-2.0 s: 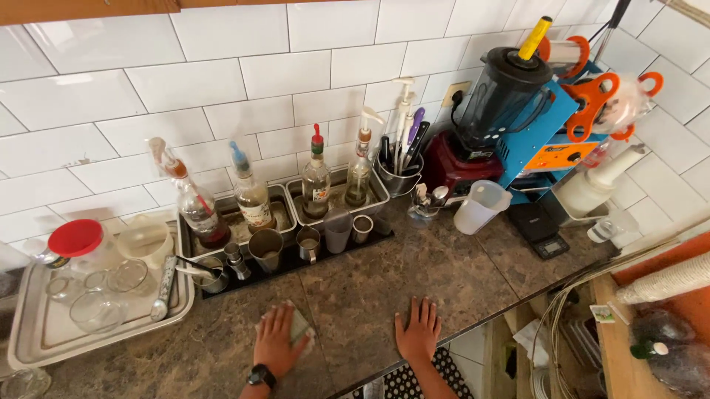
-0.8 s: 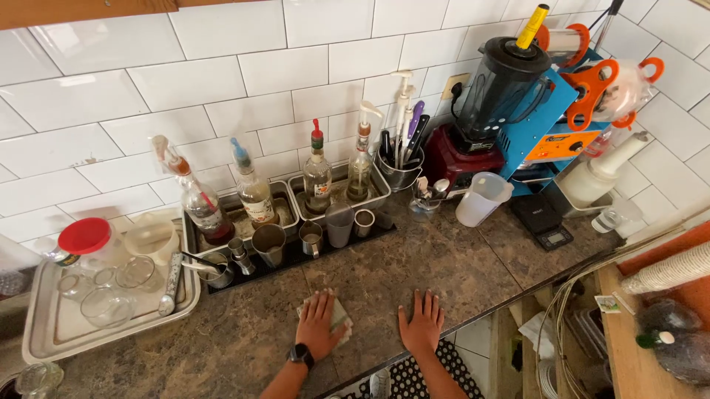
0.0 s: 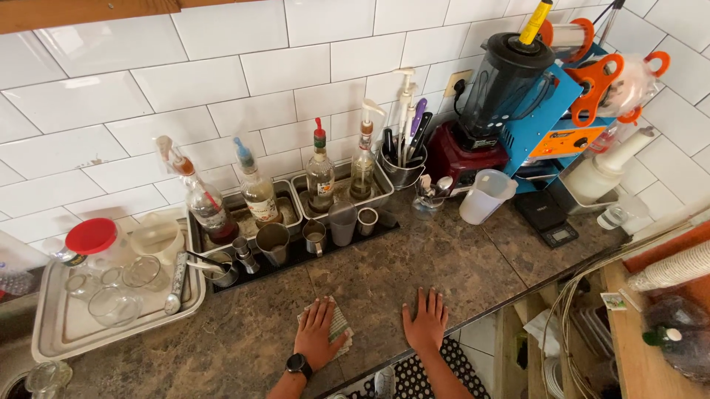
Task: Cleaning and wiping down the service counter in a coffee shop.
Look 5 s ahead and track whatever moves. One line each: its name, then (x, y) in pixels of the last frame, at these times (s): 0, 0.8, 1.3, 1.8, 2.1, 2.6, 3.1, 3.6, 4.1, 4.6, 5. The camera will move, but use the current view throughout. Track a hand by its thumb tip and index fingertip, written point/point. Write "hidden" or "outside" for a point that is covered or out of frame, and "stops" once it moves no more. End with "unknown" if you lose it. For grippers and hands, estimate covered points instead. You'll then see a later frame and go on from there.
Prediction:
small grey-green cleaning cloth: (326, 328) (325, 329) (326, 329) (326, 328) (326, 327) (302, 331) (324, 307) (302, 329) (300, 330) (314, 320) (323, 348)
left hand: (348, 332)/(332, 300) (348, 332)/(332, 300) (348, 332)/(332, 300) (348, 332)/(333, 300) (347, 331)/(332, 298) (322, 331)/(299, 305) (345, 310)/(324, 281) (327, 330)/(304, 301) (322, 330)/(300, 302) (337, 319)/(316, 293) (345, 347)/(331, 319)

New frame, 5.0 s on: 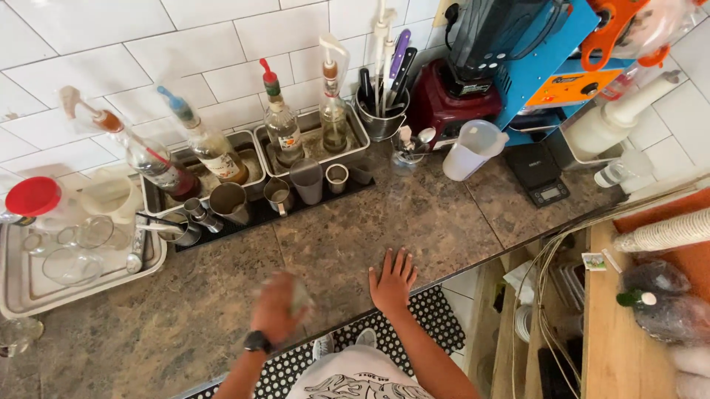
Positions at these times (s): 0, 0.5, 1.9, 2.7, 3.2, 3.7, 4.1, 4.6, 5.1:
small grey-green cleaning cloth: (287, 300) (346, 280) (370, 256) (366, 272) (393, 243) (430, 250) (376, 286) (375, 257) (406, 259)
left hand: (310, 300)/(297, 272) (348, 269)/(337, 251) (302, 278)/(286, 254) (301, 275)/(284, 251) (303, 276)/(287, 254) (303, 278)/(287, 254) (300, 278)/(282, 255) (299, 278)/(282, 257) (274, 292)/(257, 269)
right hand: (370, 268)/(390, 248) (352, 274)/(358, 249) (357, 263)/(358, 236) (352, 283)/(348, 261) (374, 246)/(380, 221) (408, 252)/(413, 229) (363, 294)/(355, 270) (361, 257)/(366, 234) (384, 249)/(401, 233)

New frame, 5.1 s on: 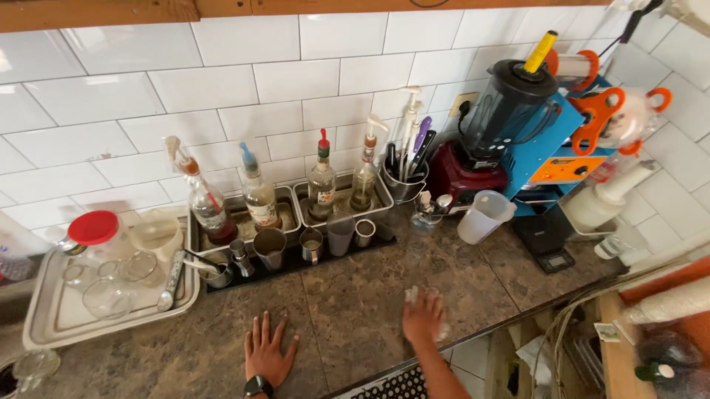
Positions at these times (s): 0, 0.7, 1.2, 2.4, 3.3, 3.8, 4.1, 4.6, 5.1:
small grey-green cleaning cloth: (426, 314) (408, 305) (394, 331) (317, 349) (356, 340) (349, 342) (405, 298) (385, 338) (338, 349)
right hand: (405, 303)/(420, 288) (390, 294)/(404, 279) (372, 329)/(377, 322) (305, 360)/(297, 337) (342, 352)/(336, 332) (336, 351)/(330, 328) (385, 295)/(393, 276) (373, 350)/(363, 325) (328, 361)/(321, 336)

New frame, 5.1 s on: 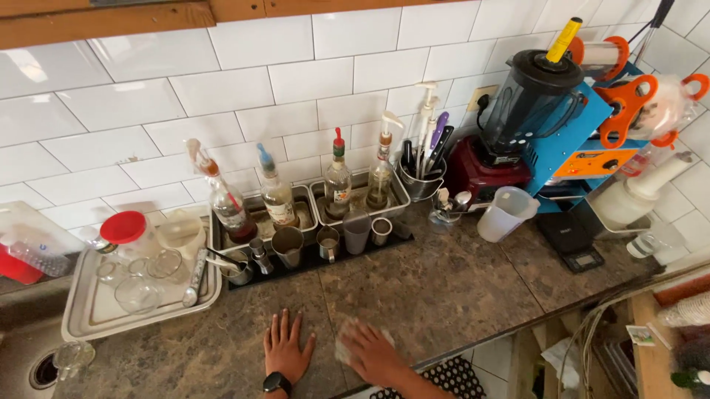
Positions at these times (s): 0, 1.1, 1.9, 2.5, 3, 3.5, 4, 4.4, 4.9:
small grey-green cleaning cloth: (362, 345) (413, 300) (380, 313) (399, 299) (438, 315) (411, 327) (389, 329) (435, 308) (434, 315)
right hand: (352, 356)/(345, 332) (395, 296)/(405, 279) (369, 320)/(368, 298) (383, 300)/(389, 280) (419, 310)/(427, 289) (396, 336)/(393, 315) (377, 338)/(375, 312) (415, 304)/(423, 284) (413, 316)/(415, 295)

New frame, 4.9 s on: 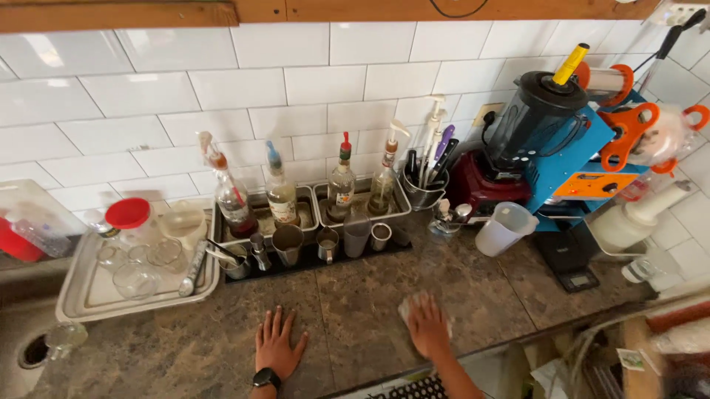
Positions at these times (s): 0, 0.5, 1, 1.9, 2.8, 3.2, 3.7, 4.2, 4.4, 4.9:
small grey-green cleaning cloth: (424, 318) (386, 342) (364, 316) (350, 355) (405, 333) (376, 315) (425, 311) (434, 323) (424, 306) (446, 311)
right hand: (404, 319)/(407, 298) (373, 350)/(366, 330) (349, 324)/(348, 303) (337, 364)/(330, 347) (385, 333)/(389, 313) (361, 321)/(365, 298) (405, 301)/(418, 284) (416, 327)/(413, 306) (406, 303)/(414, 283) (428, 306)/(433, 288)

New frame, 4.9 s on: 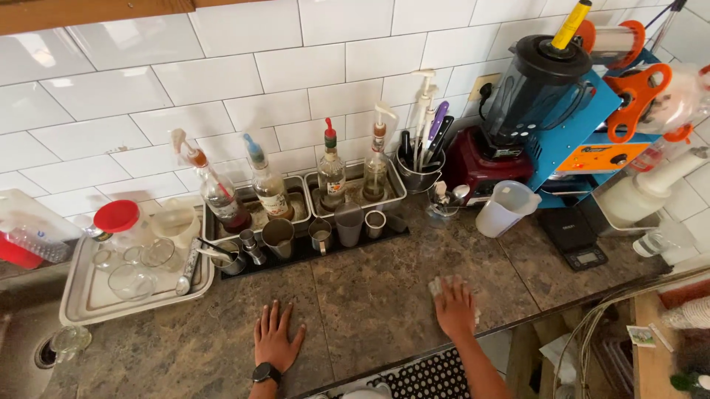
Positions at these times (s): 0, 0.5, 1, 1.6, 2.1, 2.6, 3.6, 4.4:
small grey-green cleaning cloth: (453, 301) (427, 322) (401, 324) (403, 310) (434, 296) (450, 303) (335, 320) (279, 309)
left hand: (305, 327)/(290, 304) (305, 329)/(290, 305) (307, 327)/(290, 306) (307, 329)/(292, 307) (311, 329)/(294, 307) (308, 328)/(293, 305) (313, 317)/(300, 301) (298, 305)/(282, 289)
right hand: (435, 297)/(440, 278) (410, 322)/(408, 309) (386, 334)/(381, 312) (389, 316)/(391, 295) (416, 291)/(428, 273) (430, 295)/(442, 279) (360, 293)/(363, 274) (389, 309)/(402, 289)

